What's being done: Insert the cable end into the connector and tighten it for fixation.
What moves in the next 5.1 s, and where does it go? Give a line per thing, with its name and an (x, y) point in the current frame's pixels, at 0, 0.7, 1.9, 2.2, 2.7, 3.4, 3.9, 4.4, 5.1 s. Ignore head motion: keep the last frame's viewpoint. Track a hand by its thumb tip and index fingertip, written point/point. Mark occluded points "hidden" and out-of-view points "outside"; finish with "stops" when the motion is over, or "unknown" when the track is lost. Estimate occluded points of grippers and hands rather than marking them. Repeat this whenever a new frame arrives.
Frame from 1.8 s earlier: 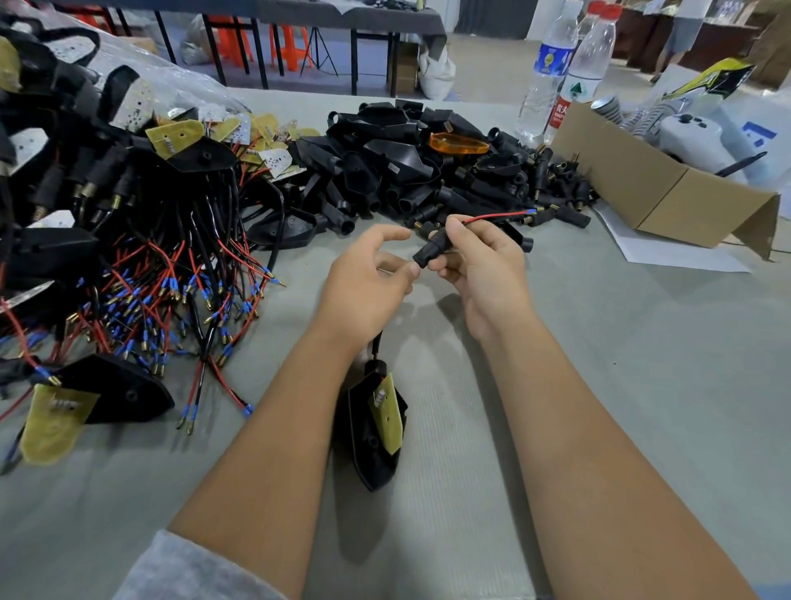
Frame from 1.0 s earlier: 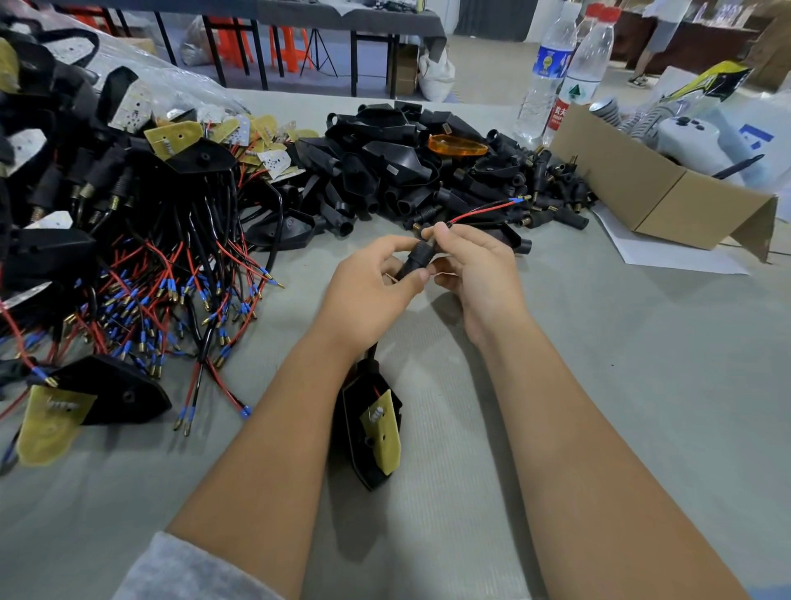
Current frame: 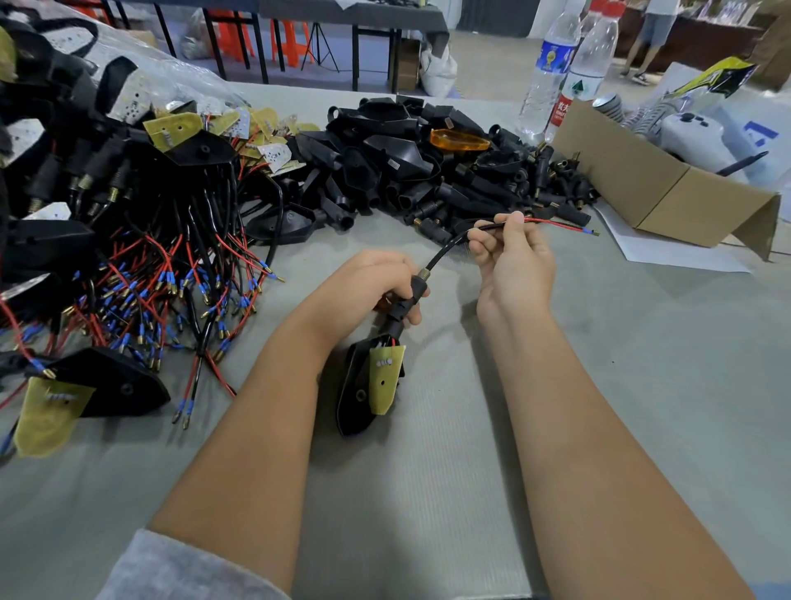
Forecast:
black turn signal assembly with cable and connector: (371, 377) (370, 315) (376, 306) (375, 303) (376, 298) (379, 300) (377, 303) (377, 296) (379, 263)
left hand: (401, 295)/(425, 298) (356, 236)/(370, 225) (362, 250)/(369, 237) (358, 270)/(371, 232) (359, 268)/(364, 230) (367, 270)/(364, 238) (361, 276)/(365, 220) (358, 271)/(373, 209) (354, 211)/(391, 198)
right hand: (515, 216)/(498, 222) (366, 274)/(391, 289) (359, 288)/(379, 280) (365, 268)/(393, 297) (370, 285)/(370, 275) (399, 293)/(386, 287) (385, 290)/(374, 302) (374, 303)/(386, 269) (372, 266)/(378, 257)

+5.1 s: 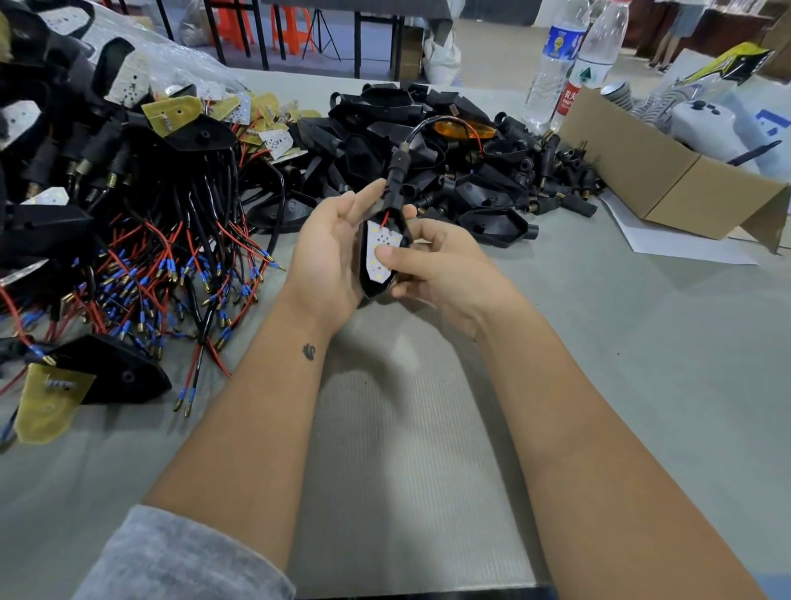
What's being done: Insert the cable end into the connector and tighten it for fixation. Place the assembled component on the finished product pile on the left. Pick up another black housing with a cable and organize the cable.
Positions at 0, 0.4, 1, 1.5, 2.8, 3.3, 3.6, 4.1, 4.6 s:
black turn signal assembly with cable and connector: (382, 251) (404, 214) (345, 202) (332, 216) outside outside outside outside outside
left hand: (357, 198)/(395, 185) (398, 220)/(414, 227) (337, 186)/(340, 195) (316, 198)/(329, 213) outside outside (17, 54)/(13, 17) (277, 233)/(275, 206) (236, 232)/(203, 190)
right hand: (375, 254)/(381, 245) (402, 223)/(404, 221) (473, 235)/(492, 167) (468, 209)/(462, 177) outside outside (193, 227)/(166, 219) (327, 277)/(315, 284) (336, 266)/(328, 279)

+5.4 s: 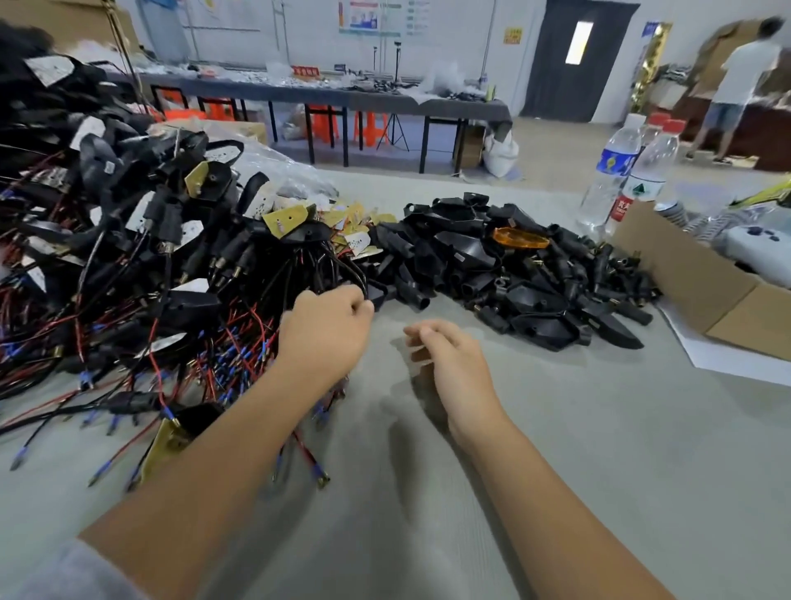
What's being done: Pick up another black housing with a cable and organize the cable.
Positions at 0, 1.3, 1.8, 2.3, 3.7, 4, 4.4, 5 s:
LED board with black cable: hidden (542, 307) (566, 299) (601, 321) (568, 316) (568, 320) (582, 321) (581, 317)
black plastic housing: hidden hidden hidden hidden (443, 326) (457, 320) stops
left hand: (361, 296)/(351, 319) (513, 347)/(517, 338) (458, 323)/(444, 343) (451, 321)/(451, 321) (423, 326)/(422, 307) (429, 315)/(429, 303) (439, 327)/(435, 302) (434, 325)/(429, 300)
right hand: (422, 331)/(402, 334) (553, 283)/(535, 280) (595, 281)/(583, 278) (517, 305)/(508, 323) (525, 299)/(503, 310) (511, 306)/(495, 310) (506, 309)/(503, 308) (513, 302)/(509, 301)

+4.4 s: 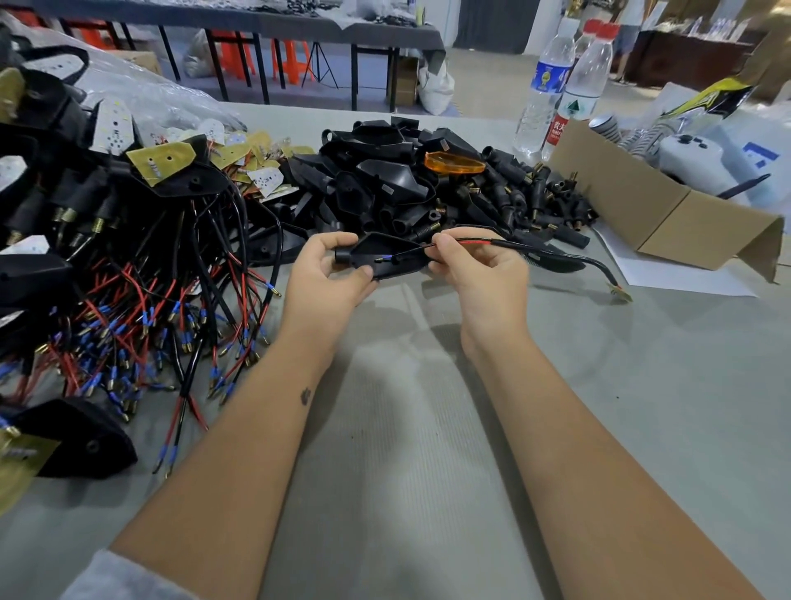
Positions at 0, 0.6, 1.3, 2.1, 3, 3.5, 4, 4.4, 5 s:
LED board with black cable: (522, 246) (520, 241) (515, 234) (507, 253) (481, 258) (411, 262) (382, 253) (371, 246) (308, 224)
black plastic housing: (388, 255) (385, 257) (384, 258) (397, 258) (389, 253) (372, 251) (357, 248) (380, 246) (377, 239)
left hand: (367, 270)/(358, 240) (362, 269)/(353, 239) (367, 272)/(356, 241) (386, 256)/(377, 241) (351, 233)/(384, 228) (278, 226)/(323, 225) (275, 222)/(303, 215) (342, 231)/(354, 227) (311, 219)/(333, 220)
right hand: (440, 241)/(437, 239) (447, 231)/(442, 230) (448, 231)/(447, 227) (444, 233)/(439, 233) (393, 254)/(388, 272) (417, 265)/(421, 259) (406, 254)/(403, 258) (415, 256)/(408, 245) (421, 271)/(416, 235)

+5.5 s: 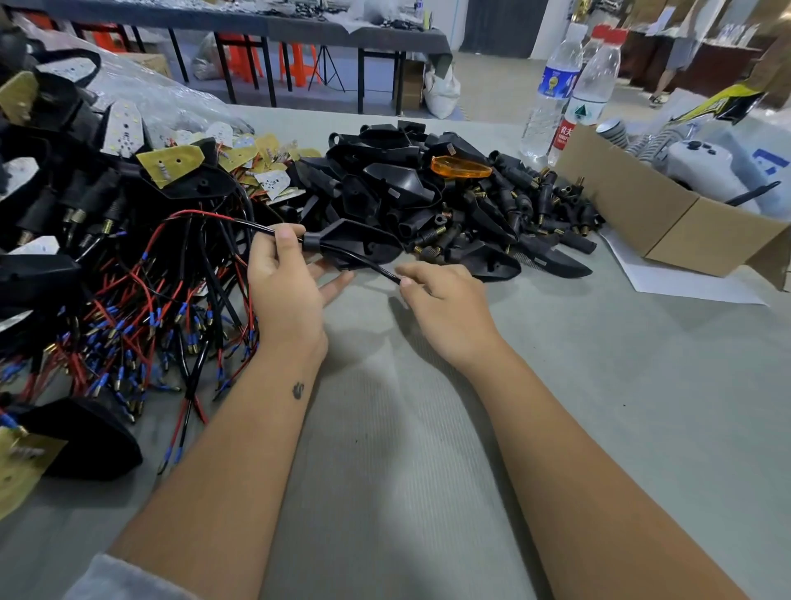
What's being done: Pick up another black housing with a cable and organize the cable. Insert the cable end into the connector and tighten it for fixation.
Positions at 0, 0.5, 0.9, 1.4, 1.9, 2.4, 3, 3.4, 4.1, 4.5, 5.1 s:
LED board with black cable: (297, 239) (287, 239) (322, 226) (329, 225) (314, 218) (322, 220) (317, 235) (346, 241) (404, 285) (428, 299) (428, 324)
black plastic housing: (356, 242) (338, 265) (393, 292) (402, 278) (398, 271) (387, 317) (393, 377) (397, 384) (387, 454) (373, 477) (355, 469)
black connector with threaded metal tip: hidden hidden hidden hidden hidden hidden hidden hidden (415, 242) (451, 242) (463, 224)
left hand: (278, 227)/(306, 232) (266, 230)/(293, 236) (362, 241)/(380, 236) (394, 263)/(390, 240) (392, 276)/(394, 239) (346, 234)/(381, 236) (323, 232)/(350, 227) (350, 244)/(374, 233) (417, 283)/(421, 313) (441, 306)/(443, 299) (410, 267)/(434, 284)
right hand: (406, 276)/(395, 262) (403, 283)/(401, 269) (402, 278)/(407, 268) (403, 264)/(407, 261) (399, 265)/(407, 262) (374, 290)/(391, 294) (365, 305)/(383, 327) (422, 282)/(426, 251) (429, 235)/(403, 246) (464, 236)/(449, 246) (476, 231)/(467, 236)

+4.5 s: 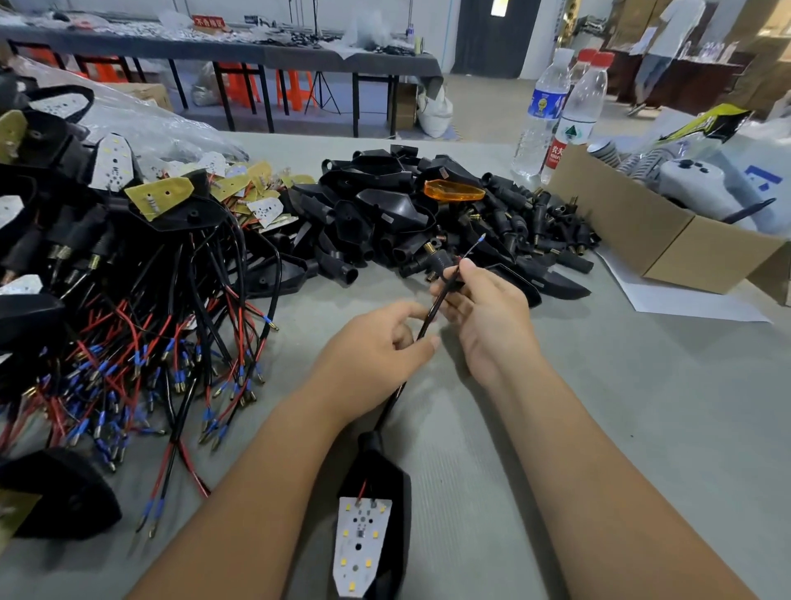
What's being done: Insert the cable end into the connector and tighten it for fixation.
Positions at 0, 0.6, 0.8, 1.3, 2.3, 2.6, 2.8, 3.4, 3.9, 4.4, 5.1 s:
LED board with black cable: (424, 328) (425, 354) (390, 378) (363, 410) (360, 428) (359, 430) (361, 430) (352, 437) (352, 433) (350, 428) (368, 424)
black plastic housing: (371, 522) (351, 513) (327, 556) (323, 589) (441, 578) (438, 571) (433, 572) (401, 588) (406, 587) (404, 598) outside
black connector with threaded metal tip: (446, 268) (458, 250) (397, 276) (371, 307) (447, 273) (439, 265) (436, 265) (428, 267) (423, 266) (439, 269) (414, 286)
left hand: (437, 336)/(440, 328) (404, 297)/(430, 313) (361, 265)/(396, 263) (348, 261)/(371, 262) (364, 285)/(380, 286) (376, 289)/(385, 296) (370, 283)/(379, 292) (358, 277)/(361, 283) (361, 277)/(360, 278) (384, 290)/(389, 297) (382, 308)/(387, 287)
right hand: (459, 262)/(444, 273) (471, 256)/(462, 262) (412, 284)/(409, 294) (381, 307)/(377, 314) (434, 281)/(436, 270) (428, 271)/(425, 266) (425, 268)/(426, 270) (422, 269)/(420, 281) (411, 276)/(420, 275) (427, 270)/(427, 272) (400, 297)/(403, 283)

